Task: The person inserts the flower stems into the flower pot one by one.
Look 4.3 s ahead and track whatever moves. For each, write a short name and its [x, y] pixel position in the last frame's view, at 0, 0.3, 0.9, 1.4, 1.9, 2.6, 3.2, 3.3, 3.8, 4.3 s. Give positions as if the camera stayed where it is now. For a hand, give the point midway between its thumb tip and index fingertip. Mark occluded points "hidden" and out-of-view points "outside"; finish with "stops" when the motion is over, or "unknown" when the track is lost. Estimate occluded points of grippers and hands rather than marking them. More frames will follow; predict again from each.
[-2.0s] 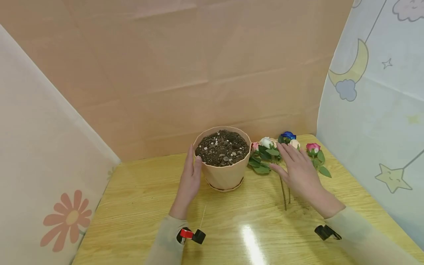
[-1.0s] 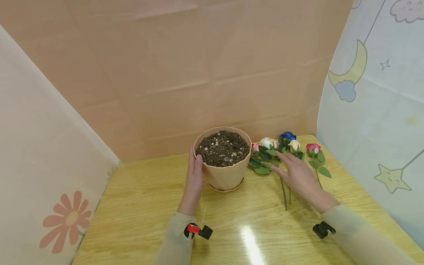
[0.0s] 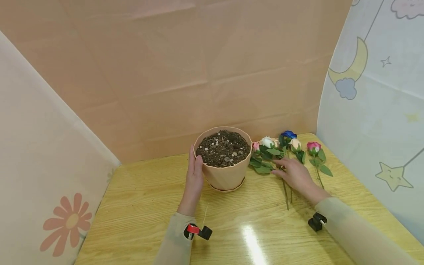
red gerbera flower: [264, 169] [264, 169] [267, 167] [269, 160] [271, 151] [272, 136] [275, 127] [274, 124] [266, 100] [250, 86]
right hand: [277, 169] [276, 170] [279, 170] [281, 166] [282, 158] [279, 147] [277, 140] [277, 136] [269, 113] [253, 100]

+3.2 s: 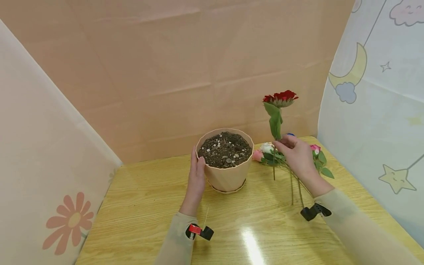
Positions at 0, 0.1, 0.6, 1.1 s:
red gerbera flower: [276, 129] [276, 126] [269, 101] [253, 87]
right hand: [279, 141] [279, 137] [271, 114] [255, 102]

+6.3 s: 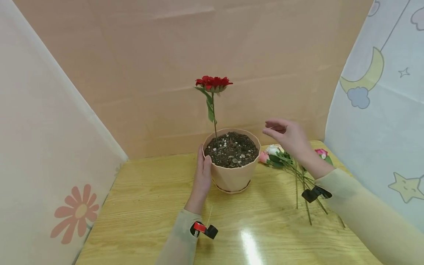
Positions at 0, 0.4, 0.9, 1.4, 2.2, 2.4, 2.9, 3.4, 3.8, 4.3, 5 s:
light pink rose: [286, 166] [286, 166] [286, 166] [286, 166] [286, 166] [286, 166] [288, 166] [289, 166] [290, 163] [291, 152] [288, 138]
right hand: [268, 126] [288, 137] [300, 153] [307, 165] [307, 172] [306, 173] [307, 176] [308, 176] [309, 171] [309, 163] [301, 148]

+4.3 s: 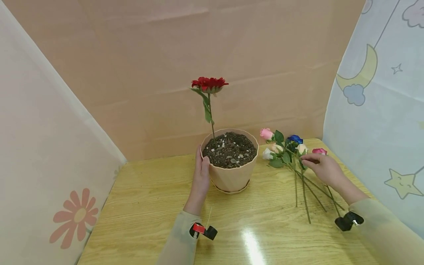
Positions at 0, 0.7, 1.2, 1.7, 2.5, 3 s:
light pink rose: [289, 151] [285, 136] [281, 122] [274, 100] [244, 86] [231, 95]
right hand: [307, 161] [299, 147] [287, 135] [277, 118] [244, 106] [233, 110]

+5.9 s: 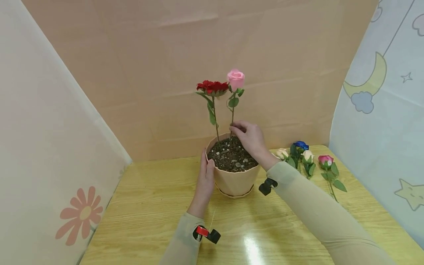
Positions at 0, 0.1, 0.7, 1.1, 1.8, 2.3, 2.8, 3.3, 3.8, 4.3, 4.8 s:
right hand: [234, 126] [233, 126] [236, 123] [237, 125] [234, 129] [234, 130] [234, 129] [256, 124] [285, 138] [303, 160] [313, 176]

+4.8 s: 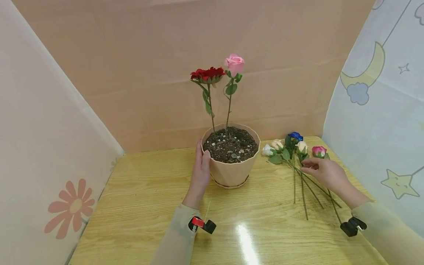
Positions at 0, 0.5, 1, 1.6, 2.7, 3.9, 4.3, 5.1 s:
white rose: [290, 163] [290, 163] [292, 163] [295, 157] [294, 120] [251, 91] [242, 95] [236, 99]
right hand: [307, 168] [308, 176] [310, 178] [311, 169] [296, 134] [247, 106] [242, 110] [237, 116]

